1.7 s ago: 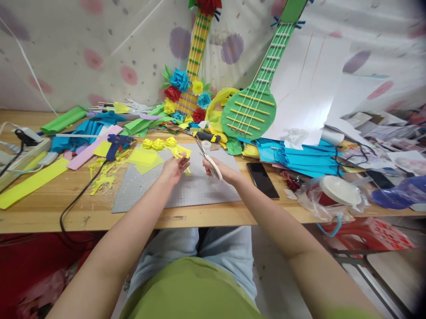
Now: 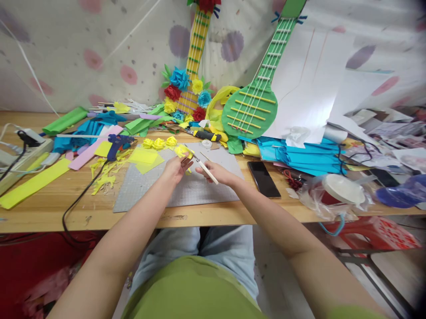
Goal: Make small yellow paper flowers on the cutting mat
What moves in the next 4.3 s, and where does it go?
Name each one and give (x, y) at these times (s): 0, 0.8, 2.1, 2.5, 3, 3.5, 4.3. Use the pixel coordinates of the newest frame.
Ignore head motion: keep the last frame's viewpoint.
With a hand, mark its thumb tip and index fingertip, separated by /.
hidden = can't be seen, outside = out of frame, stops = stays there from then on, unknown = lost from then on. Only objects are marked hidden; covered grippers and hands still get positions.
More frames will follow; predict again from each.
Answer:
white-handled scissors: (202, 166) (204, 167) (209, 170) (209, 169) (210, 168) (216, 163) (209, 165)
folded yellow paper petal piece: (183, 153) (182, 156) (189, 159) (190, 160) (191, 161) (192, 161) (194, 164)
left hand: (188, 154)/(187, 152) (187, 158)/(187, 156) (193, 160)/(192, 158) (192, 161)/(192, 159) stops
right hand: (196, 172)/(203, 172) (200, 175)/(208, 174) (204, 176)/(211, 177) (205, 175)/(210, 176) (206, 175)/(211, 176) (212, 167)/(217, 172) (207, 176)/(213, 167)

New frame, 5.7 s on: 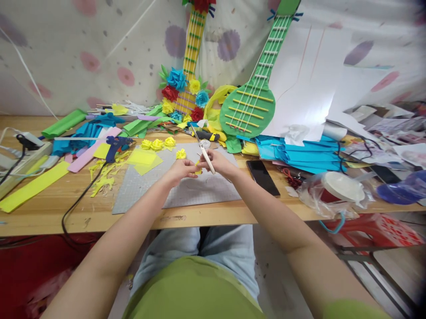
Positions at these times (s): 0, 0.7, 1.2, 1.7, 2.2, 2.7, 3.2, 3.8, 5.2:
white-handled scissors: (204, 152) (207, 148) (208, 148) (206, 150) (203, 151) (203, 150) (200, 157) (206, 151) (204, 168)
folded yellow paper petal piece: (198, 166) (197, 165) (198, 165) (195, 163) (195, 162) (195, 164) (197, 168) (192, 164) (187, 161)
left hand: (202, 168)/(196, 169) (199, 163)/(197, 165) (200, 162)/(196, 163) (194, 167)/(196, 163) (193, 168)/(198, 161) (193, 165)/(197, 166) (201, 171)/(197, 169) (194, 166)/(192, 166) (186, 161)/(186, 161)
right hand: (197, 166)/(203, 159) (196, 160)/(204, 155) (196, 159)/(204, 156) (200, 163)/(201, 159) (199, 166)/(199, 160) (197, 165)/(199, 159) (195, 170)/(201, 164) (198, 160)/(204, 161) (199, 177)/(207, 173)

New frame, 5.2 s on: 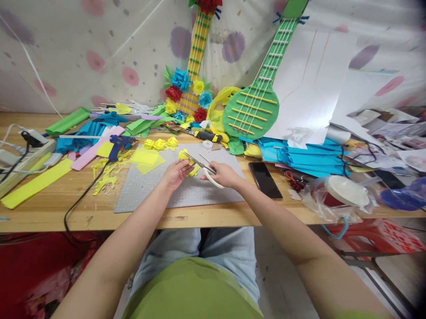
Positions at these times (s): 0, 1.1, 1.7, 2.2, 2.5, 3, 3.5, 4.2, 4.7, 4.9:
white-handled scissors: (206, 169) (211, 167) (211, 166) (210, 152) (205, 156) (203, 158) (201, 157) (210, 156) (224, 157) (218, 161)
folded yellow paper petal piece: (190, 161) (189, 161) (190, 162) (194, 165) (195, 166) (196, 167) (196, 166) (193, 165) (179, 161) (186, 165)
left hand: (189, 161)/(189, 161) (188, 161)/(187, 160) (190, 163)/(186, 162) (196, 167)/(192, 168) (195, 170)/(192, 170) (197, 172)/(193, 173) (198, 172)/(193, 173) (194, 168)/(193, 168) (181, 162)/(180, 163) (188, 166)/(186, 167)
right hand: (201, 178)/(209, 174) (208, 174)/(216, 172) (208, 175)/(215, 171) (202, 164)/(207, 157) (200, 165)/(203, 158) (201, 168)/(202, 160) (200, 168)/(202, 161) (202, 165)/(208, 163) (217, 159)/(223, 161) (212, 164)/(218, 164)

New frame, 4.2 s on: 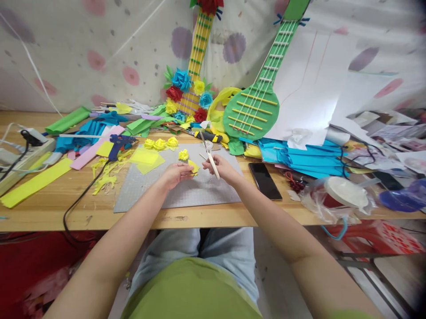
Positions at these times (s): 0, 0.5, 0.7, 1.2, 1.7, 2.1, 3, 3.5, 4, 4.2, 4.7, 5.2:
white-handled scissors: (210, 156) (224, 158) (218, 161) (206, 171) (211, 173) (211, 173) (210, 171) (214, 155) (203, 156) (202, 157) (209, 153) (209, 157)
folded yellow paper petal piece: (193, 166) (179, 161) (186, 165) (192, 167) (191, 169) (191, 167) (192, 166) stops
left hand: (194, 168)/(193, 168) (181, 163)/(179, 163) (188, 166)/(186, 167) (194, 168)/(193, 169) (197, 174)/(195, 174) (197, 172)/(195, 172) (197, 168)/(195, 168) (200, 171)/(195, 172) (198, 175)/(193, 174) (197, 174)/(193, 173) (195, 160)/(195, 159) (194, 159)/(193, 159)
right hand: (202, 165)/(208, 163) (217, 160)/(222, 161) (212, 164)/(218, 165) (205, 180)/(209, 172) (211, 184)/(215, 175) (210, 184)/(215, 175) (207, 180)/(215, 175) (206, 166)/(210, 161) (195, 172)/(200, 162) (194, 170)/(200, 160) (195, 156)/(203, 155) (195, 157)/(203, 157)

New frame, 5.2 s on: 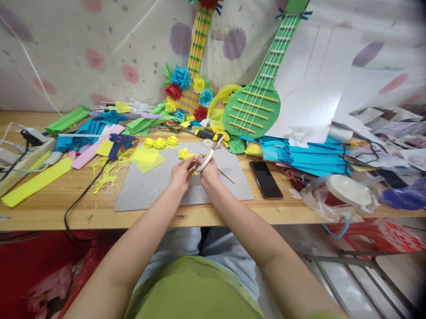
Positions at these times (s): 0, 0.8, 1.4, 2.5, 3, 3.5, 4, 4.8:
white-handled scissors: (210, 155) (206, 167) (205, 167) (205, 168) (216, 163) (227, 156) (233, 160) (233, 160)
folded yellow paper petal piece: (195, 164) (183, 157) (182, 157) (184, 158) (186, 163) (187, 162) (197, 158) (205, 156)
left hand: (195, 157)/(193, 157) (182, 159)/(182, 159) (183, 159)/(183, 158) (186, 159)/(185, 160) (186, 163)/(186, 163) (186, 162)/(184, 162) (199, 160)/(197, 160) (195, 159)/(194, 155)
right hand: (195, 155)/(204, 156) (205, 177)/(207, 176) (202, 176)/(206, 176) (203, 177)/(208, 176) (213, 169)/(221, 169) (232, 162)/(232, 158) (212, 160)/(214, 153) (209, 155)/(216, 153)

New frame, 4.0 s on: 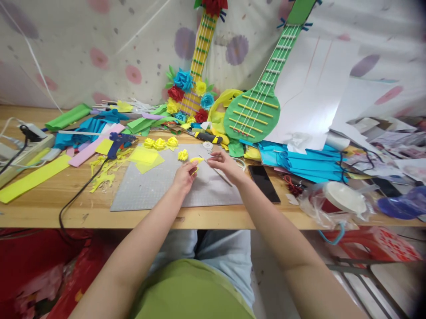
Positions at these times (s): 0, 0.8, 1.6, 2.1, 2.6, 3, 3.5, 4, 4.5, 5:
folded yellow paper petal piece: (196, 160) (205, 158) (207, 159) (205, 159) (205, 159) (201, 162) (201, 164) (195, 167) (177, 163) (162, 161)
bunch of yellow paper offcuts: (194, 172) (194, 172) (138, 177) (103, 177) stops
left hand: (199, 162)/(196, 163) (194, 161)/(193, 158) (157, 182)/(161, 173) (146, 170)/(134, 154) (119, 167)/(114, 153) (175, 153)/(172, 148) (188, 160)/(182, 146) (191, 166)/(189, 156) (179, 167)/(177, 160) (163, 161)/(160, 159)
right hand: (211, 162)/(213, 156) (208, 157)/(215, 156) (210, 158)/(217, 157) (209, 159)/(215, 157) (209, 158)/(215, 157) (205, 161)/(212, 158) (205, 162)/(211, 159) (197, 166)/(203, 160) (182, 163)/(184, 155) (177, 164)/(180, 148)

